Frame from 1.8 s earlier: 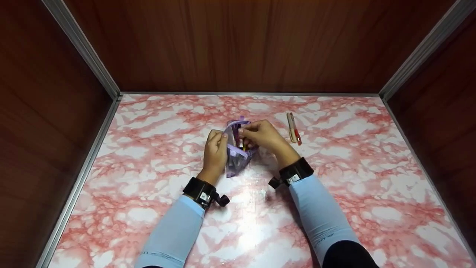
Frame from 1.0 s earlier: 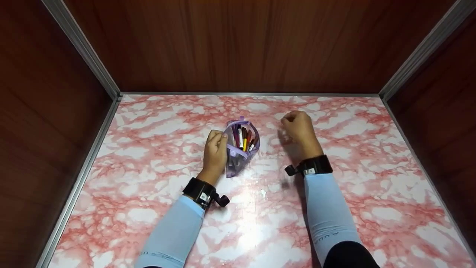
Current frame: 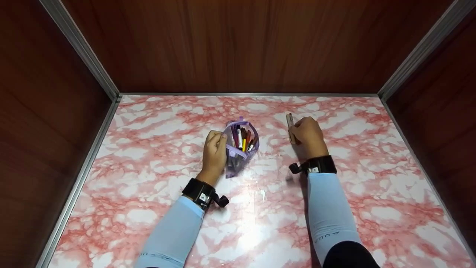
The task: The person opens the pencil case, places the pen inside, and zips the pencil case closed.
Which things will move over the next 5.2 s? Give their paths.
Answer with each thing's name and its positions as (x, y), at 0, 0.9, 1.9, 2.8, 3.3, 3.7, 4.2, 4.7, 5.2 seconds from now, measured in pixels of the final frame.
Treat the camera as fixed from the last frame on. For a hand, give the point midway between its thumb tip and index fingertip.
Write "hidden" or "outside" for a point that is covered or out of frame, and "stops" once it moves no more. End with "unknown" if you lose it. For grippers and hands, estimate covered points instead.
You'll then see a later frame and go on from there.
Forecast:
pen with red cap: (293, 124) (291, 127) (253, 139) (243, 139) stops
right hand: (296, 130) (297, 131) (255, 133) (247, 135) (259, 128) (278, 122) (290, 122) (291, 128) (283, 125)

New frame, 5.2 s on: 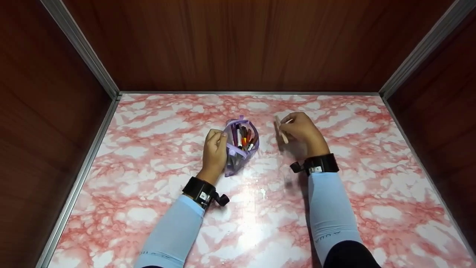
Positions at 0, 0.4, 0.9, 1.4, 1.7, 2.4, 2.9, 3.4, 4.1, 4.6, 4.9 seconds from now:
purple mesh pencil case: (240, 146) (241, 146) (239, 146) (238, 146) (240, 147) (240, 146) (239, 141) (245, 137) (242, 126) stops
beige pen: (282, 130) (271, 137) (247, 138) (246, 140) (240, 139) (236, 136) (236, 136) hidden hidden hidden hidden
left hand: (231, 134) (231, 134) (231, 134) (231, 134) (235, 138) (229, 135) (228, 137) (242, 138) (236, 134) stops
right hand: (284, 124) (273, 130) (250, 130) (250, 134) (246, 133) (263, 134) (261, 125) (263, 117) (259, 122) (244, 126) (245, 133)

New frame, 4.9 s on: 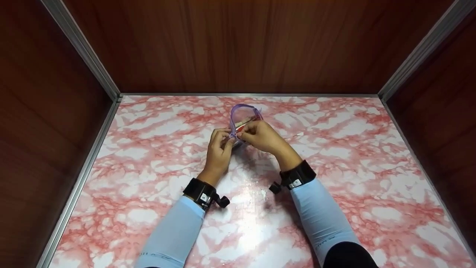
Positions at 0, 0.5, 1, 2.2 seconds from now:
right hand: (245, 134) (248, 128) (268, 118) (276, 115)

